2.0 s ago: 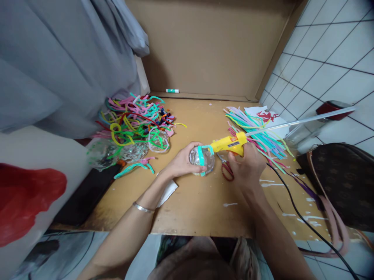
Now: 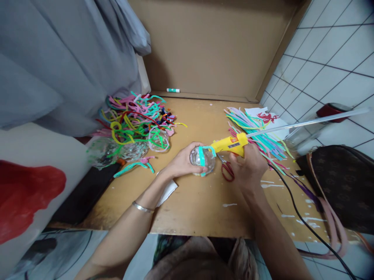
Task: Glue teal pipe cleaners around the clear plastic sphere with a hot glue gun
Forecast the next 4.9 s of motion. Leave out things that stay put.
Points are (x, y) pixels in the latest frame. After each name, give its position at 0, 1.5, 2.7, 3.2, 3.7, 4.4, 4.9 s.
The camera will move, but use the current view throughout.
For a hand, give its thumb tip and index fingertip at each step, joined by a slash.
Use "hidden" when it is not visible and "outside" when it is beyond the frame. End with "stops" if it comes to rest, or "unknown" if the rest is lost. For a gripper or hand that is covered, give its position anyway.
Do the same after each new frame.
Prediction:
right hand: (227, 153)/(228, 151) (229, 153)/(229, 151) (230, 152)/(230, 154) (230, 152)/(230, 154) (231, 152)/(231, 153) (225, 153)/(232, 153) (217, 152)/(215, 146)

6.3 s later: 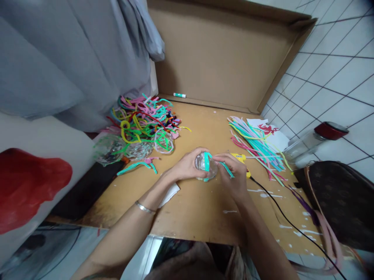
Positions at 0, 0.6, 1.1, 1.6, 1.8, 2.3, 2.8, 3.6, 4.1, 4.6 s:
teal pipe cleaner: (216, 161) (212, 163) (212, 163) (209, 168) stops
left hand: (200, 176)/(200, 155) (200, 176)/(201, 154) (201, 177)/(200, 154) (195, 156)/(198, 156) (195, 157)/(197, 156) (194, 157)/(197, 156) (194, 157)/(197, 156) (195, 157)/(197, 157) (196, 157)/(197, 157) (197, 168)/(198, 155)
right hand: (208, 163)/(202, 162) (207, 166)/(202, 165) (205, 167)/(200, 166) (203, 169)/(197, 168) (204, 170)/(195, 168) (204, 170)/(196, 169) (204, 171)/(196, 169) (204, 169)/(196, 170) stops

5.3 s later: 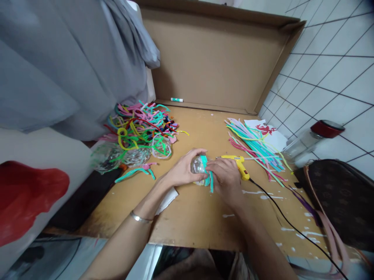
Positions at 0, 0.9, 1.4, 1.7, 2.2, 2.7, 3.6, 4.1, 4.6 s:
teal pipe cleaner: (208, 173) (209, 173) (210, 172) (209, 171) (209, 173) (208, 166) (205, 161) (207, 156) (207, 157)
left hand: (198, 177)/(197, 153) (199, 175)/(200, 163) (203, 192)/(202, 163) (201, 185)/(201, 163) (201, 183)/(201, 163) (199, 179)/(197, 159) (197, 177)/(195, 158) stops
right hand: (201, 170)/(196, 173) (202, 169)/(197, 172) (203, 169)/(199, 168) (201, 168)/(199, 167) (199, 164)/(198, 166) (220, 150)/(217, 155) (200, 161)/(197, 161) (198, 156)/(200, 157) (199, 159)/(200, 158)

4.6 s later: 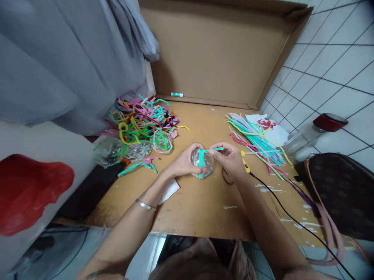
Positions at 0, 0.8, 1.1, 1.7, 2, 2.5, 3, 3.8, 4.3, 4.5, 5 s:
yellow hot glue gun: (244, 158) (244, 158) (235, 154) (230, 143) stops
teal pipe cleaner: (209, 151) (203, 152) stops
right hand: (200, 153)/(201, 152) (218, 150)/(220, 147) (220, 158)/(231, 161) (223, 153)/(230, 147) (222, 153)/(227, 148) (221, 153)/(225, 150) (222, 153)/(226, 150) (224, 154)/(226, 153) (224, 154)/(226, 153) stops

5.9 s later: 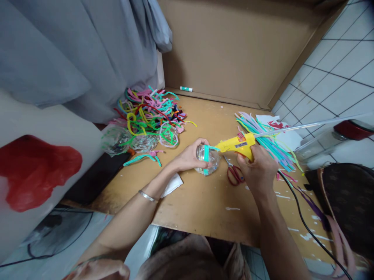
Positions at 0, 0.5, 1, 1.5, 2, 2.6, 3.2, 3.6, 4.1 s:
yellow hot glue gun: (240, 144) (240, 144) (246, 142) (239, 151) (242, 153) stops
right hand: (233, 154)/(235, 156) (234, 155)/(236, 158) (232, 150)/(237, 152) (228, 154)/(235, 153) (205, 153)/(202, 148) (212, 155)/(204, 153) (211, 160)/(202, 156) stops

